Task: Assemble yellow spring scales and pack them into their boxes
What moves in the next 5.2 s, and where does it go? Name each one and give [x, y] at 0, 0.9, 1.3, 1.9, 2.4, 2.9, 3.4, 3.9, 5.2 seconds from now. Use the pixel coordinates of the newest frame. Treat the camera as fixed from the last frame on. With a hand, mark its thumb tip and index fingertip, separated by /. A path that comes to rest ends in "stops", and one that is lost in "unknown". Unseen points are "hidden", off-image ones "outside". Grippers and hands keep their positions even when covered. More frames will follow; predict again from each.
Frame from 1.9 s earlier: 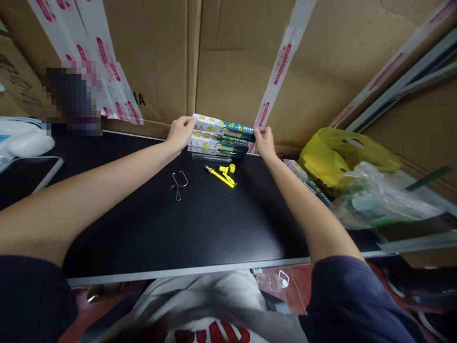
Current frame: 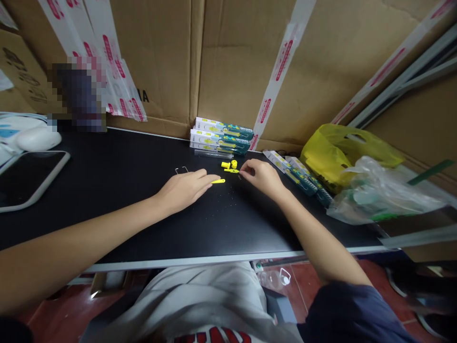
yellow scale rod with metal spring: [214, 181] [210, 180] [209, 185] [211, 185] [211, 184] [205, 186] [208, 185] [206, 187] [205, 184]
flat yellow plastic pointer piece: [231, 171] [227, 175] [219, 178] stops
round yellow plastic nut: [234, 164] [231, 171] [225, 180] stops
left hand: [208, 185]/[217, 178] [207, 182]/[212, 178] [207, 187]/[211, 184] [209, 189]/[212, 186] [208, 188]/[211, 186] [214, 188]/[216, 185] [212, 189]/[214, 186] stops
right hand: [241, 172]/[241, 173] [234, 174]/[227, 169] [229, 181]/[222, 177] [225, 189]/[216, 180] [226, 187]/[217, 180] [220, 190]/[219, 179] [221, 190]/[223, 184] [219, 186]/[223, 186] [228, 174]/[226, 186]

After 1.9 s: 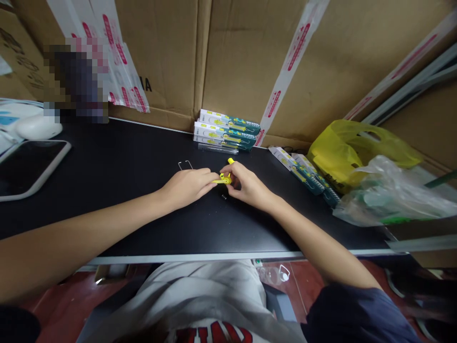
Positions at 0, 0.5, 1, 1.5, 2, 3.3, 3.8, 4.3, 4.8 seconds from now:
yellow scale rod with metal spring: [214, 181] [215, 180] [209, 181] [212, 181] [210, 182] [209, 179] [194, 151] [197, 155] [206, 169]
small metal wire hook: [184, 182] [184, 182] [184, 182] [184, 182] [184, 182] [184, 182] [184, 182] [190, 198] [198, 218]
left hand: [213, 184]/[216, 182] [212, 184]/[215, 182] [218, 184]/[221, 181] [217, 184]/[218, 181] [218, 186]/[216, 183] [207, 181]/[217, 180] [203, 151]/[203, 155] [203, 155]/[204, 156] [213, 169]/[215, 169]
right hand: [230, 186]/[221, 176] [231, 183]/[222, 175] [225, 186]/[224, 175] [226, 187]/[228, 181] [224, 182]/[228, 183] [234, 170]/[231, 183] [227, 181]/[228, 179] [192, 191]/[185, 186] [209, 219]/[204, 218]

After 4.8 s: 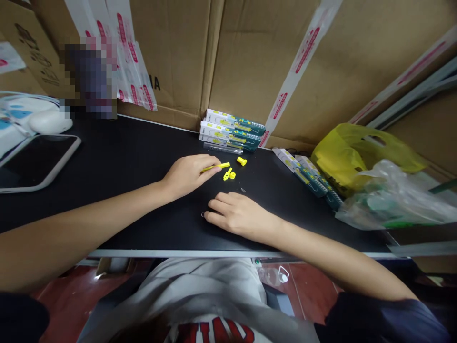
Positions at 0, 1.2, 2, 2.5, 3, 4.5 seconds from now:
yellow scale rod with metal spring: [211, 168] [214, 179] [214, 178] [216, 177] [218, 178] [219, 180]
small metal wire hook: [204, 215] [226, 190] [223, 184] [226, 186] [226, 182] hidden
left hand: [220, 168]/[221, 168] [226, 189]/[219, 187] [225, 181]/[215, 187] [225, 179]/[218, 185] [224, 180]/[224, 184] [220, 181]/[217, 189]
right hand: [215, 217]/[210, 216] [227, 192]/[227, 192] [223, 188]/[225, 187] [229, 184]/[231, 189] [230, 179]/[237, 181] [228, 183]/[234, 183]

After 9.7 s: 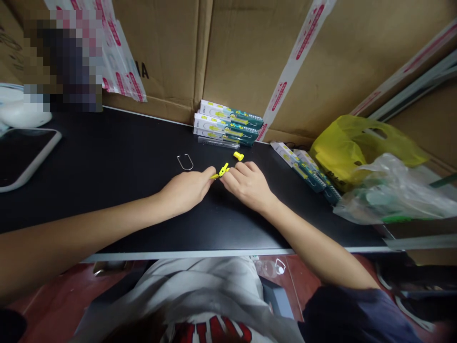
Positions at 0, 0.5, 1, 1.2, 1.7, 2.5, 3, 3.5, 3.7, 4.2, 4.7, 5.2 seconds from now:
yellow scale rod with metal spring: [214, 176] [214, 176] [214, 177] [212, 177] [213, 178] [212, 181] [212, 185] [213, 184] [213, 185] [212, 184] [212, 185] [212, 178]
left hand: [212, 181]/[209, 182] [211, 181]/[209, 181] [210, 182]/[208, 183] [211, 181]/[208, 181] [211, 182]/[208, 184] [211, 184]/[211, 187] [215, 187]/[208, 194] [213, 188]/[205, 195] [213, 188]/[206, 194] [213, 187]/[207, 195] [213, 188]/[207, 196] [213, 182]/[215, 175]
right hand: [223, 176]/[229, 180] [222, 176]/[228, 181] [222, 177]/[227, 179] [222, 178]/[227, 178] [224, 178]/[227, 180] [220, 180]/[228, 181] [221, 183]/[230, 184] [220, 186]/[228, 188] [220, 188]/[226, 190] [221, 186]/[226, 189] [220, 186]/[227, 189] [221, 180]/[229, 186]

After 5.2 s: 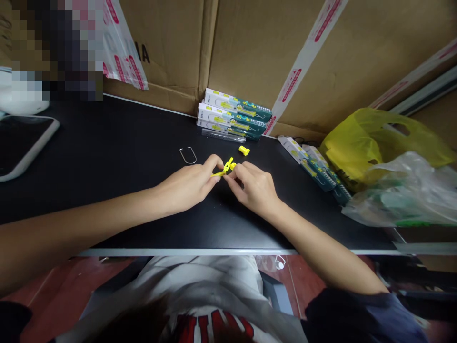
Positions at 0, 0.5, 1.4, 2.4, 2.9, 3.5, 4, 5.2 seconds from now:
yellow scale rod with metal spring: [216, 174] [215, 172] [215, 176] [216, 180] [208, 164] [215, 152] [207, 146] [198, 153]
small metal wire hook: [225, 175] [226, 173] [228, 177] [233, 175] [234, 171] [225, 176] [217, 180] [237, 159]
left hand: [217, 178]/[220, 170] [219, 173]/[217, 174] [224, 181]/[221, 179] [230, 186]/[220, 190] [210, 128]/[211, 142] [222, 145]/[218, 144] [216, 134]/[211, 123] [214, 134]/[212, 130]
right hand: [226, 176]/[234, 183] [226, 177]/[231, 181] [222, 188]/[222, 174] [228, 185]/[230, 172] [230, 175]/[237, 180] [220, 180]/[230, 187] [215, 187]/[214, 187] [240, 162]/[239, 161]

